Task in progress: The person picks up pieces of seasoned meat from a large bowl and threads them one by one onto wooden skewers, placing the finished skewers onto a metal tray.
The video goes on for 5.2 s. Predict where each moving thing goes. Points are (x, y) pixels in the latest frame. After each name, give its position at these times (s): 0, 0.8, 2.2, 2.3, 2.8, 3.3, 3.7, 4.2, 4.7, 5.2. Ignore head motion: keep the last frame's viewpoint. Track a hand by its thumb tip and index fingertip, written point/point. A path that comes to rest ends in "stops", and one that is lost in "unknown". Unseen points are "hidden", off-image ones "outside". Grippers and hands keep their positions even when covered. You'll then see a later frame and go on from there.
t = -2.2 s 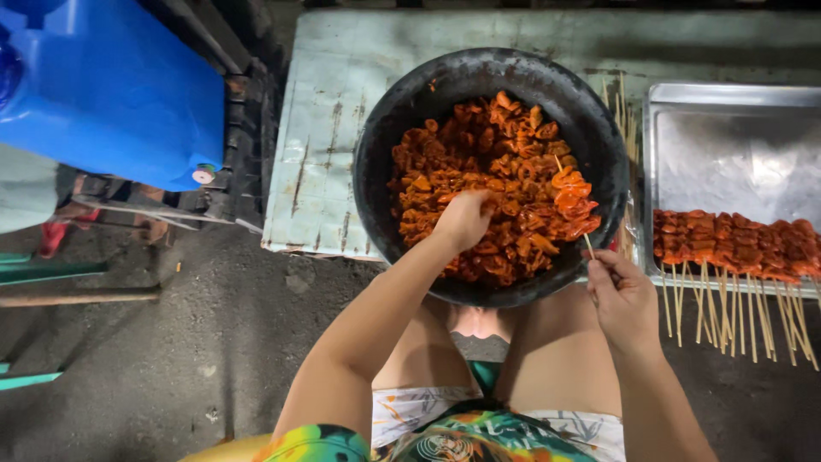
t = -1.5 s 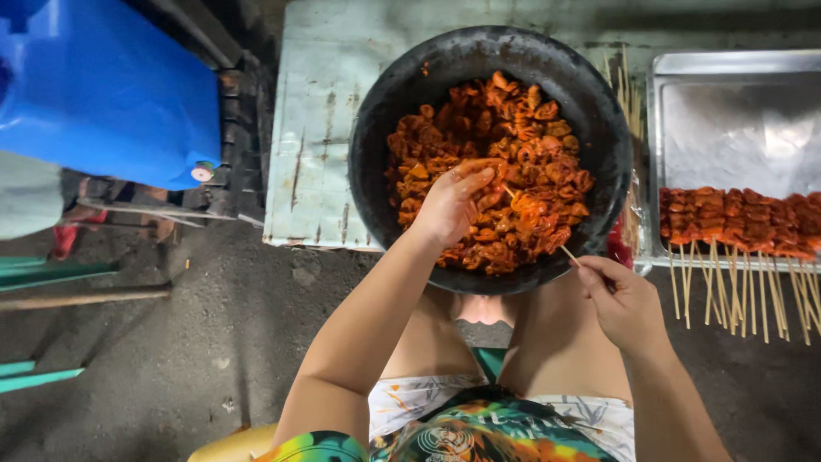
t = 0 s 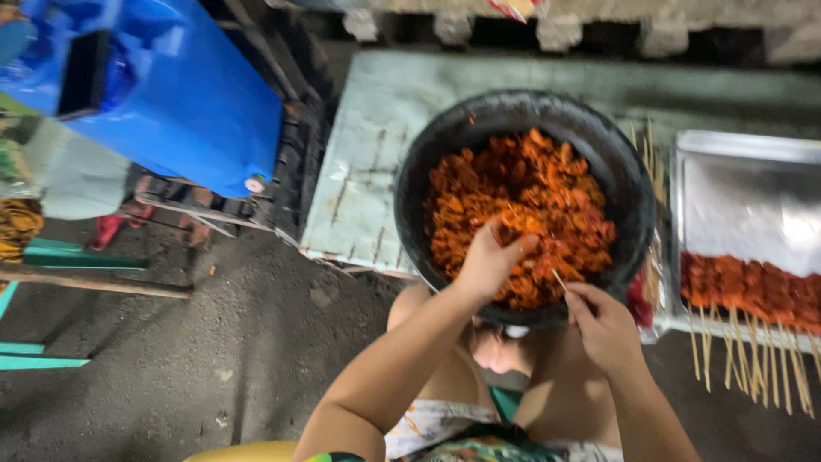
wooden skewer loaded with meat: (539, 250) (552, 234) outside outside stops
thin wooden skewer: hidden hidden hidden hidden hidden (649, 166) (717, 129) (617, 319) (594, 261) (564, 268)
orange seasoned meat piece: (520, 226) (540, 207) outside outside outside outside hidden hidden hidden hidden
orange seasoned meat piece: hidden hidden hidden hidden hidden hidden hidden (525, 200) (516, 192) (513, 219)
left hand: (535, 236)/(533, 220) (501, 265)/(496, 232) (483, 270)/(476, 249) (483, 271)/(476, 250) (489, 271)/(481, 248) (490, 273)/(485, 248) (492, 270)/(486, 244) (518, 215)/(521, 209) (518, 198)/(520, 199) (513, 216)/(512, 207)
right hand: (570, 297)/(564, 289) (579, 295)/(570, 289) outside outside (655, 187)/(656, 179) (647, 167)/(650, 170) (723, 114)/(718, 112) (618, 321)/(606, 304) (617, 316)/(602, 299) (606, 317)/(597, 294)

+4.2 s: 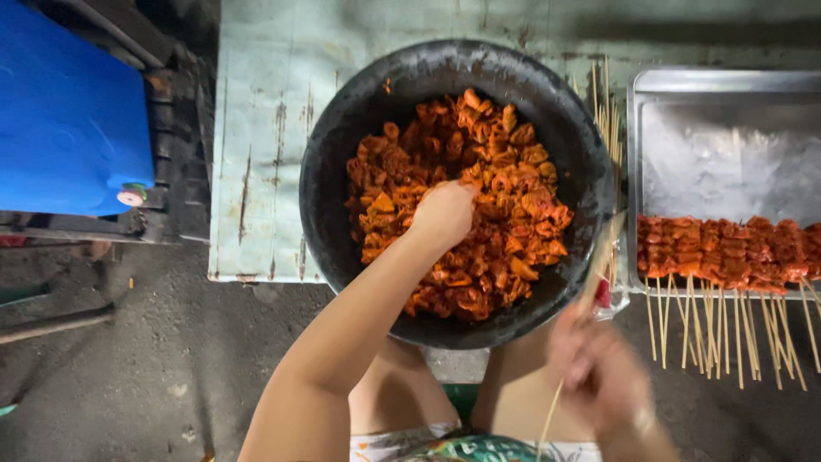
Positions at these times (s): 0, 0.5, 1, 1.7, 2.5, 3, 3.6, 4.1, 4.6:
thin wooden skewer: (577, 334) (549, 268) (516, 286) (507, 296) (563, 276) (546, 273) (527, 290) (518, 288) (519, 295)
orange seasoned meat piece: (470, 187) (458, 182) (452, 234) (434, 229) (482, 204) (464, 217) (452, 235) (452, 244) (452, 247)
left hand: (463, 208)/(467, 198) (460, 191)/(463, 190) (451, 231)/(449, 218) (437, 225)/(430, 216) (479, 211)/(480, 189) (466, 220)/(461, 205) (441, 229)/(458, 221) (445, 232)/(455, 222) (448, 234)/(458, 224)
right hand: (579, 337)/(565, 316) (576, 333)/(560, 311) (565, 340)/(554, 312) (556, 349)/(545, 320) (598, 339)/(591, 312) (586, 336)/(576, 308) (568, 346)/(560, 316) (566, 346)/(555, 317) (571, 354)/(560, 322)

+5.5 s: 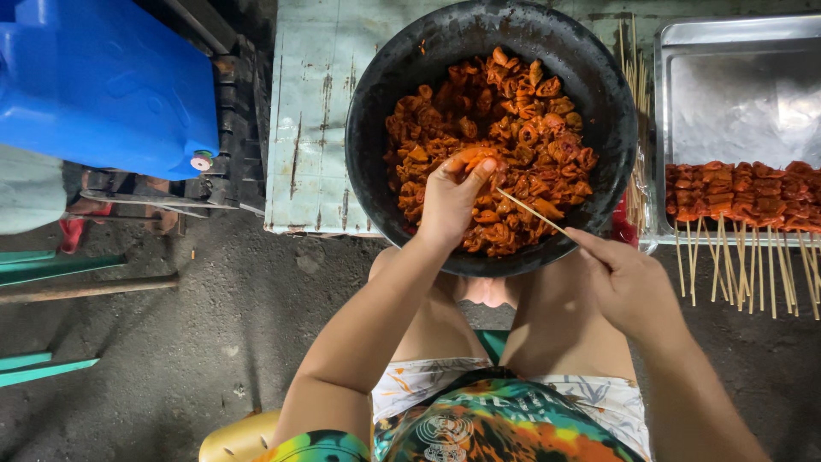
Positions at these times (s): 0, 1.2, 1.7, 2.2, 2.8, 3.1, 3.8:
thin wooden skewer: (534, 213) (518, 219) (518, 215) (493, 197) (540, 168) (551, 157) (563, 169)
orange seasoned meat piece: (481, 166) (468, 167) (471, 165) (472, 178) (550, 187) (562, 167) (574, 185)
left hand: (489, 162)/(494, 157) (478, 170)/(477, 156) (463, 157)/(469, 154) (469, 165)/(475, 163) (457, 137)/(454, 123) (473, 124)/(460, 116) (521, 177)/(507, 164)
right hand: (586, 250)/(574, 227) (545, 252)/(537, 226) (546, 250)/(539, 226) (525, 244)/(520, 231) (569, 222)/(564, 213) (578, 208)/(571, 199) (588, 222)/(582, 212)

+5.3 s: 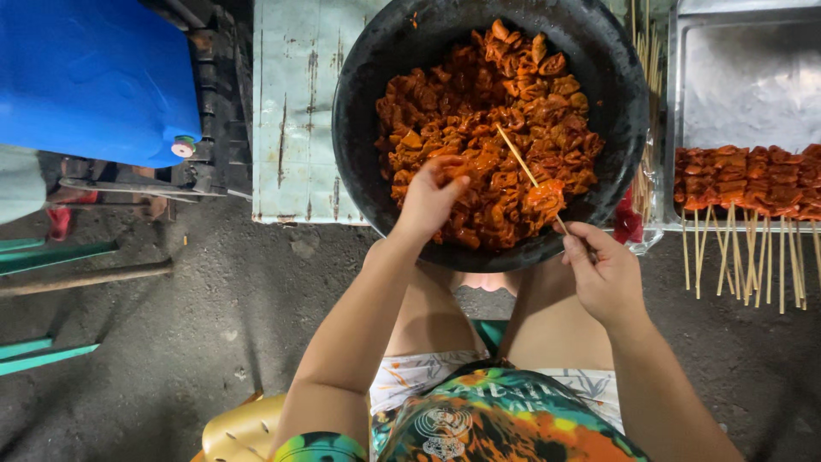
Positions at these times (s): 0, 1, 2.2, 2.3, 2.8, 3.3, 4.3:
thin wooden skewer: (535, 184) (508, 214) (491, 198) (490, 197) (489, 199) (513, 189) (513, 192)
orange seasoned meat piece: (545, 200) (520, 222) (505, 215) (503, 213) (504, 216) (525, 202) (525, 205)
orange seasoned meat piece: (459, 171) (446, 168) (476, 194) (476, 193) (488, 204) (513, 189) (513, 191)
left hand: (465, 179)/(465, 163) (456, 170)/(453, 156) (484, 189)/(485, 184) (488, 194)/(482, 182) (504, 212)/(503, 195) (454, 179)/(445, 163) (434, 173)/(434, 167)
right hand: (568, 241)/(563, 229) (552, 255)/(546, 237) (528, 245)/(523, 231) (527, 245)/(521, 232) (526, 245)/(522, 239) (548, 238)/(544, 233) (552, 243)/(549, 237)

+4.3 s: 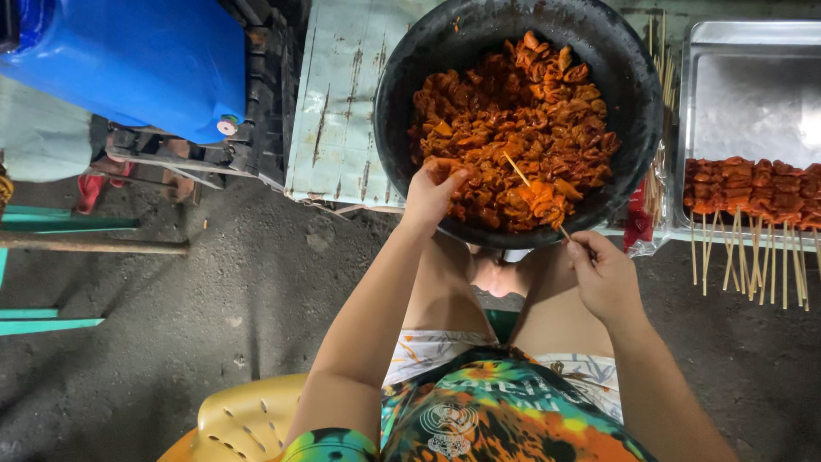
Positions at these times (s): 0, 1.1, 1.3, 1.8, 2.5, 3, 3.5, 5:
thin wooden skewer: (538, 196) (541, 198) (541, 197) (531, 197) (540, 211) (551, 217) (545, 213) (526, 213)
orange seasoned meat piece: (548, 209) (552, 212) (550, 208) (541, 210) (550, 222) (559, 227) (553, 223) (537, 223)
orange seasoned meat piece: (538, 195) (541, 197) (540, 193) (530, 195) (539, 208) (548, 211) (542, 210) (524, 209)
orange seasoned meat piece: hidden hidden hidden (468, 184) (459, 172) (451, 167) (457, 168) (469, 169)
left hand: (462, 172)/(462, 166) (470, 169)/(475, 166) (457, 180)/(455, 155) (485, 197)/(480, 187) (476, 173)/(477, 174) (453, 162)/(466, 158) (458, 162)/(462, 157) (476, 173)/(479, 164)
right hand: (573, 248)/(570, 243) (577, 248)/(573, 244) (576, 249)/(572, 242) (568, 251)/(562, 241) (576, 266)/(571, 255) (584, 273)/(579, 261) (578, 267)/(572, 258) (563, 259)/(557, 248)

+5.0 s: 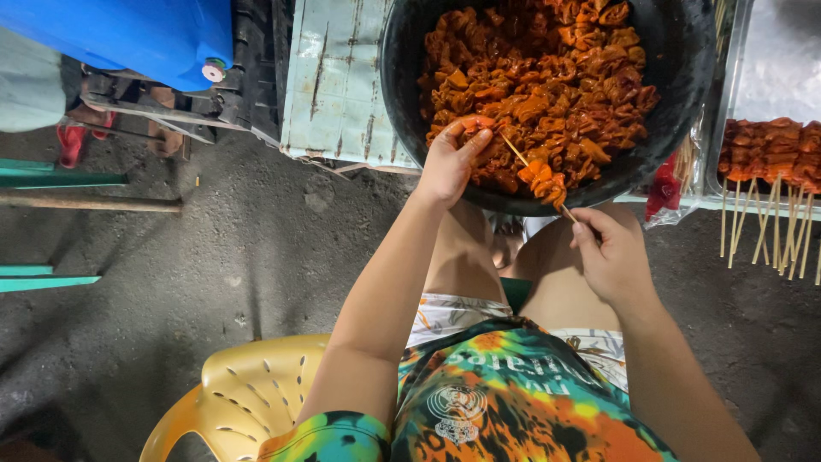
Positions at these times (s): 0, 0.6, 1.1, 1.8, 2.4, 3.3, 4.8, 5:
thin wooden skewer: (539, 177) (544, 176) (547, 180) (551, 186) (544, 194) (540, 180) (536, 172) (533, 173)
orange seasoned meat piece: (550, 189) (556, 187) (558, 191) (564, 199) (555, 204) (554, 193) stops
orange seasoned meat piece: (536, 173) (543, 171) (544, 176) (551, 183) (539, 190) (540, 179) stops
orange seasoned meat piece: (477, 128) (491, 136) (495, 136) (495, 139) (505, 150) (501, 140) stops
left hand: (485, 133)/(489, 123) (502, 151)/(501, 133) (486, 136)/(490, 122) (493, 140)/(501, 125) (509, 145)/(511, 129) (501, 142)/(499, 131) (471, 134)/(470, 113) (469, 125)/(470, 107)
right hand: (576, 227)/(570, 215) (579, 223)/(574, 210) (586, 230)/(580, 218) (596, 236)/(592, 222) (585, 237)/(580, 223) (582, 231)/(580, 214) stops

